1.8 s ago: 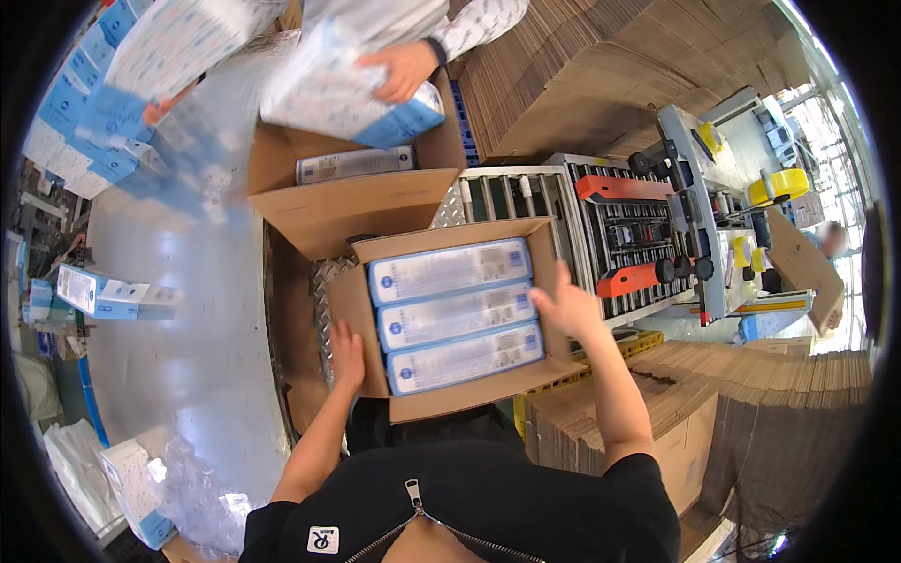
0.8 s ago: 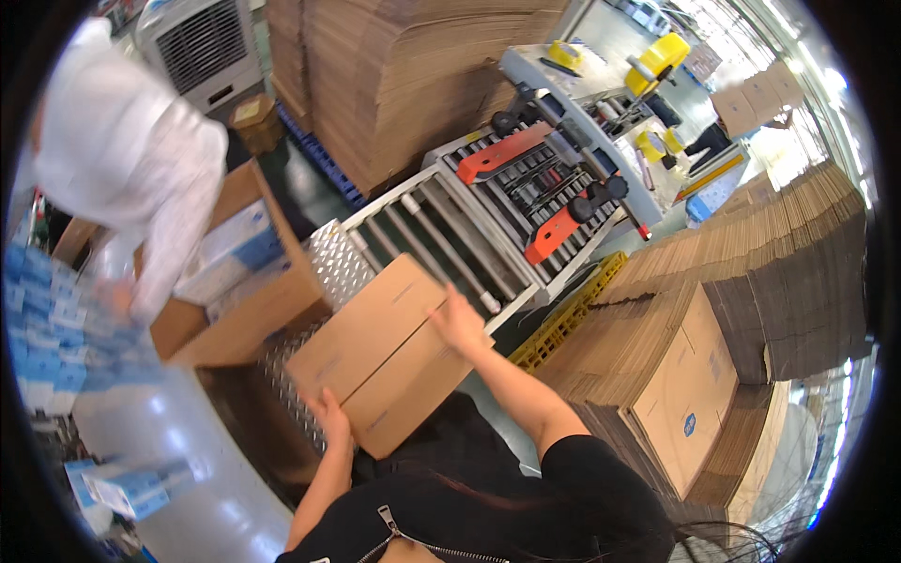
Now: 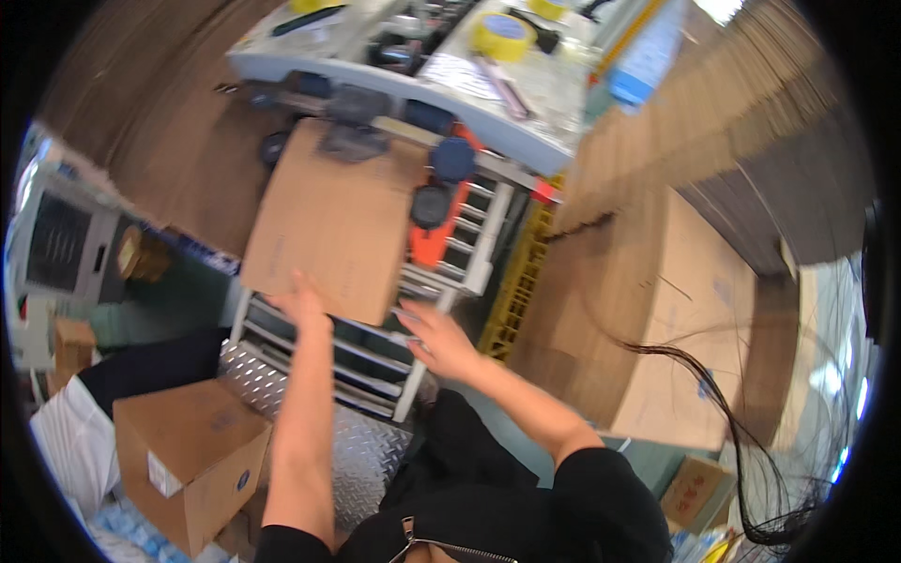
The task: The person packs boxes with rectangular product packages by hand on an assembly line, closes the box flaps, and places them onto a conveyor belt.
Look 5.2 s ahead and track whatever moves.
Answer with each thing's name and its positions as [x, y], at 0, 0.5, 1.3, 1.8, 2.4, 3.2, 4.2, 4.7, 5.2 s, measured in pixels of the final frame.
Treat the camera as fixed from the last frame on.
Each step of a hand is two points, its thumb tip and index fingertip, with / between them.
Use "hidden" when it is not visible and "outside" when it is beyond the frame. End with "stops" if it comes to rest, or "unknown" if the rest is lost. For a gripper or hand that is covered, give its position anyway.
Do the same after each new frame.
brown cardboard carton: [335, 218] [353, 197] hidden hidden hidden hidden hidden hidden hidden
brown cardboard carton: [690, 324] [702, 352] [430, 543] outside outside [339, 451] [312, 482] [296, 549] outside
left hand: [297, 269]/[267, 275] [376, 479]/[372, 468] outside/[326, 558] outside outside [351, 498]/[349, 494] [330, 524]/[339, 519] outside outside
right hand: [411, 346]/[403, 315] [604, 415]/[610, 387] [430, 507]/[438, 497] [342, 548]/outside outside [353, 346]/[342, 325] [331, 417]/[323, 405] [247, 512]/[222, 494] outside

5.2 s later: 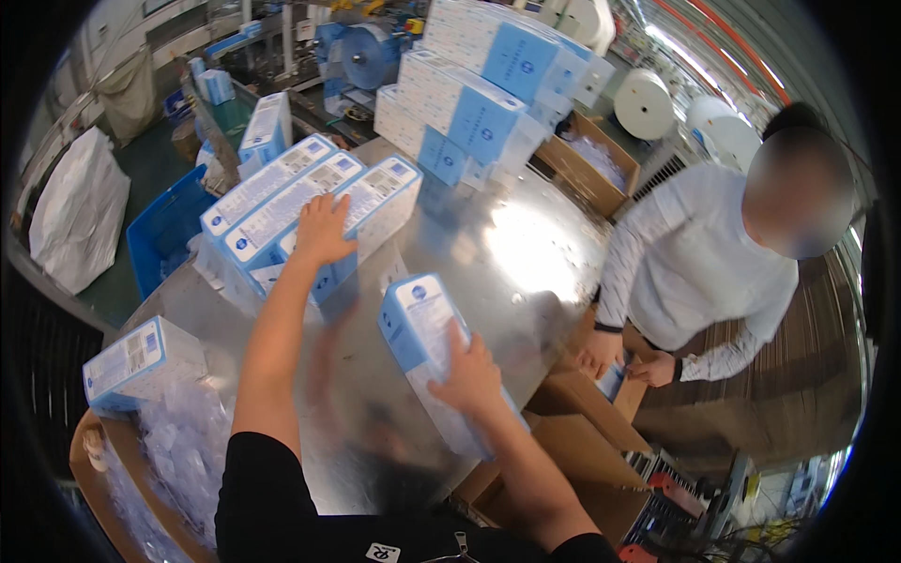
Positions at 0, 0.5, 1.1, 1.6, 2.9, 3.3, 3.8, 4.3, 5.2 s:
blue and white product package: [439, 359] [673, 495] [623, 477] [538, 485] [548, 488] [548, 488] hidden hidden hidden
blue and white product package: [355, 222] [383, 359] [479, 503] [515, 508] [515, 508] hidden hidden hidden hidden
blue and white product package: [289, 218] [289, 218] [289, 218] [339, 257] [667, 528] [654, 535] [533, 477] stops
blue and white product package: [263, 187] [263, 187] [263, 187] [263, 187] [553, 416] [488, 519] [520, 540] [524, 532] [524, 532]
small clear plastic packets: hidden hidden hidden hidden hidden hidden hidden [253, 407] [510, 492]
left hand: [348, 242]/[343, 192] [337, 353]/[352, 328] [426, 492]/[441, 485] [301, 232]/[290, 210] [484, 443]/[510, 415] [535, 522]/[541, 499] [514, 516]/[515, 503] [280, 411]/[268, 407] [487, 533]/[503, 521]
right hand: [435, 385]/[459, 325] [687, 517]/[679, 491] [603, 546]/[639, 515] [513, 486]/[512, 466] [661, 550]/[663, 531] outside/[653, 548] [521, 493]/[530, 466] [526, 475]/[529, 456] [515, 484]/[515, 490]

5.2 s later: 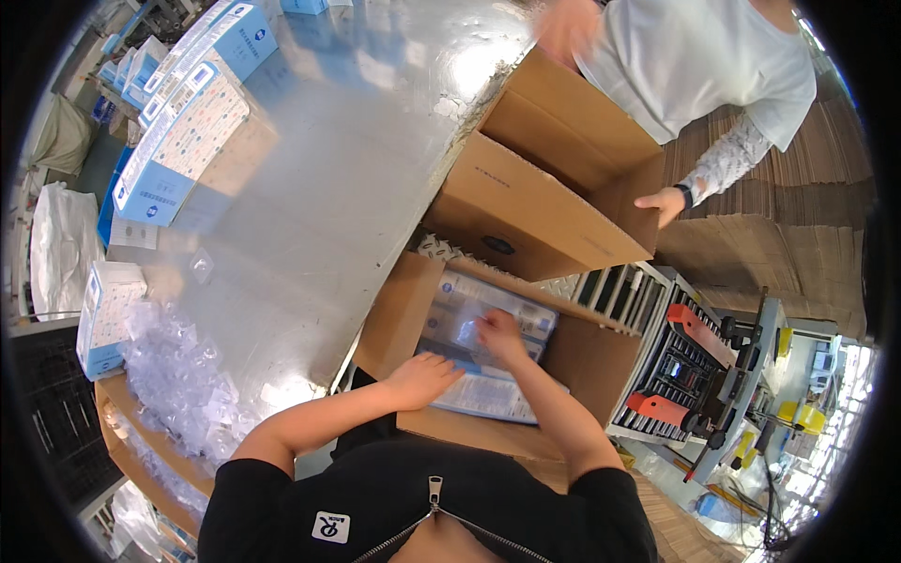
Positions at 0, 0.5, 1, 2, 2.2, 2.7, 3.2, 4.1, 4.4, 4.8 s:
brown cardboard carton: [496, 359] [496, 359] [496, 359] [496, 359] [496, 359] [496, 359] [522, 352] [613, 370] [707, 387] [711, 387]
blue and white product package: [183, 145] [198, 144] [328, 232] [651, 415] [650, 428] [511, 343] [516, 346] hidden hidden hidden
blue and white product package: [218, 59] [218, 59] [242, 66] [510, 233] [559, 350] [600, 353] [600, 353] hidden hidden hidden
small clear plastic packets: [472, 331] [481, 307] hidden hidden hidden hidden hidden hidden hidden hidden
left hand: [440, 387]/[459, 370] [162, 182]/[142, 136] [219, 98]/[204, 64] [429, 247]/[466, 127] [547, 364]/[591, 338] [453, 331]/[467, 317] [427, 278]/[426, 269] [511, 329]/[498, 300] [639, 329]/[634, 298] [681, 307]/[681, 285]
right hand: [475, 320]/[479, 327] [475, 306]/[476, 302] [345, 254]/[310, 191] [651, 439]/[656, 415] [654, 450]/[655, 419] [556, 372]/[558, 341] [542, 426]/[552, 382] [619, 346]/[628, 347] [677, 349]/[694, 349] [622, 403]/[649, 400]

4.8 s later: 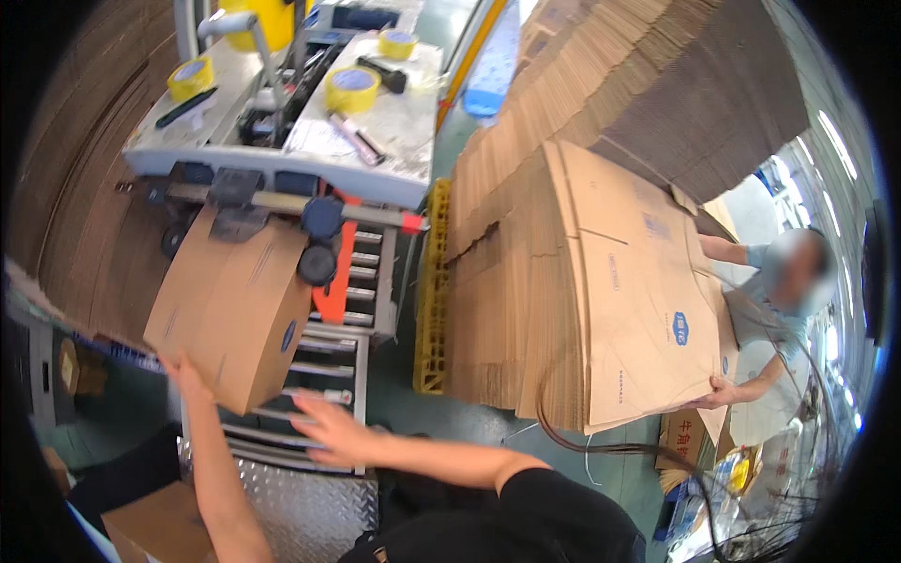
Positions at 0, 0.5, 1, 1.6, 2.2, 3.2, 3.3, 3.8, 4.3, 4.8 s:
brown cardboard carton: [232, 303] [260, 253] [311, 272] hidden hidden hidden hidden hidden hidden hidden
brown cardboard carton: [641, 289] [641, 289] [649, 328] [344, 551] outside outside outside [302, 509] outside [298, 556]
left hand: [182, 345]/[165, 339] [213, 272]/[206, 276] [396, 448]/[397, 442] outside outside outside outside outside outside unknown
right hand: [316, 444]/[294, 412] [400, 486]/[387, 463] [554, 419]/[585, 390] [412, 555]/[406, 543] outside outside outside [335, 387]/[325, 402] [308, 501]/[269, 482] [313, 549]/[298, 527]

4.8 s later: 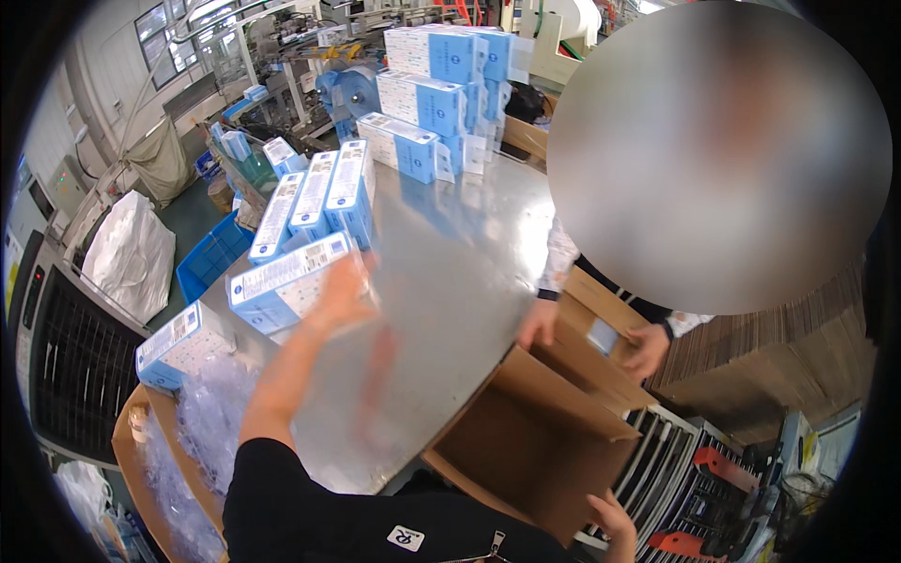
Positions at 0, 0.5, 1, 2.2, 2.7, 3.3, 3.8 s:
blue and white product package: [296, 281] [394, 349] [390, 363] [522, 456] hidden hidden hidden
blue and white product package: [315, 194] [306, 201] [317, 330] [504, 477] stops
blue and white product package: [277, 218] [277, 218] [277, 218] [277, 218] [425, 366] [426, 405] [433, 400]
blue and white product package: [284, 158] [284, 158] [284, 158] [284, 158] [328, 244] [357, 336] [285, 292]
left hand: [375, 313]/[377, 258] [311, 245]/[297, 239] [320, 331]/[299, 283] [396, 338]/[404, 293] [364, 247]/[360, 226] [365, 347]/[365, 297] [246, 316]/[261, 281]
right hand: [591, 499]/[593, 487] [445, 381]/[429, 324] [437, 382]/[413, 352] [529, 476]/[520, 454] [442, 393]/[432, 340] [442, 410]/[413, 380] [447, 414]/[419, 378]

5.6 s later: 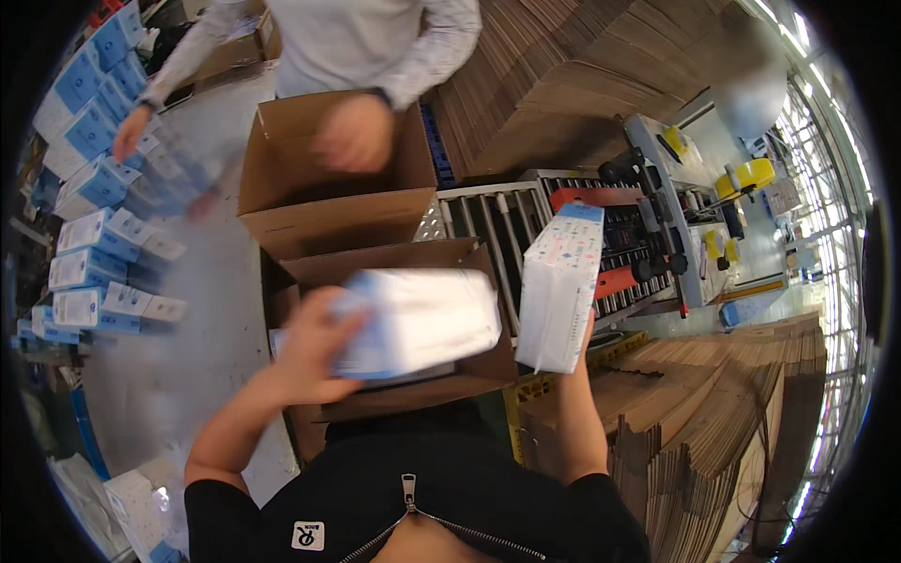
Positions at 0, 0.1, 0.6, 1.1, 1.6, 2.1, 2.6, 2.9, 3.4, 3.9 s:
blue and white product package: [560, 289] [541, 281] [384, 310] hidden hidden hidden [382, 301] [382, 301] hidden hidden
blue and white product package: [415, 324] [403, 380] [365, 378] [347, 400] stops
blue and white product package: hidden hidden hidden [63, 319] [63, 319] [63, 319] [63, 319] [63, 319] [97, 303] [194, 386]
blue and white product package: hidden hidden hidden [75, 352] [75, 352] [75, 352] [75, 352] [75, 352] [75, 352] [137, 375]
small clear plastic packet: [227, 461] [227, 461] [227, 461] [231, 465] [223, 409] [280, 456] [343, 334] [345, 335] [294, 323] hidden
left hand: [356, 378]/[366, 325] [419, 386]/[429, 355] [375, 363]/[378, 338] [226, 506]/[220, 509] [190, 493]/[191, 493] [247, 438]/[273, 437] [375, 437]/[363, 433] [259, 427]/[235, 404] [168, 306]/[169, 301] [167, 406]/[158, 396]
right hand: [589, 301]/[561, 283] [579, 299]/[546, 283] [400, 335]/[379, 309] [256, 454]/[240, 458] [231, 403]/[221, 401] [300, 438]/[291, 441] [332, 322]/[337, 327] [323, 332]/[328, 337] [325, 323]/[309, 309] [247, 367]/[208, 379]

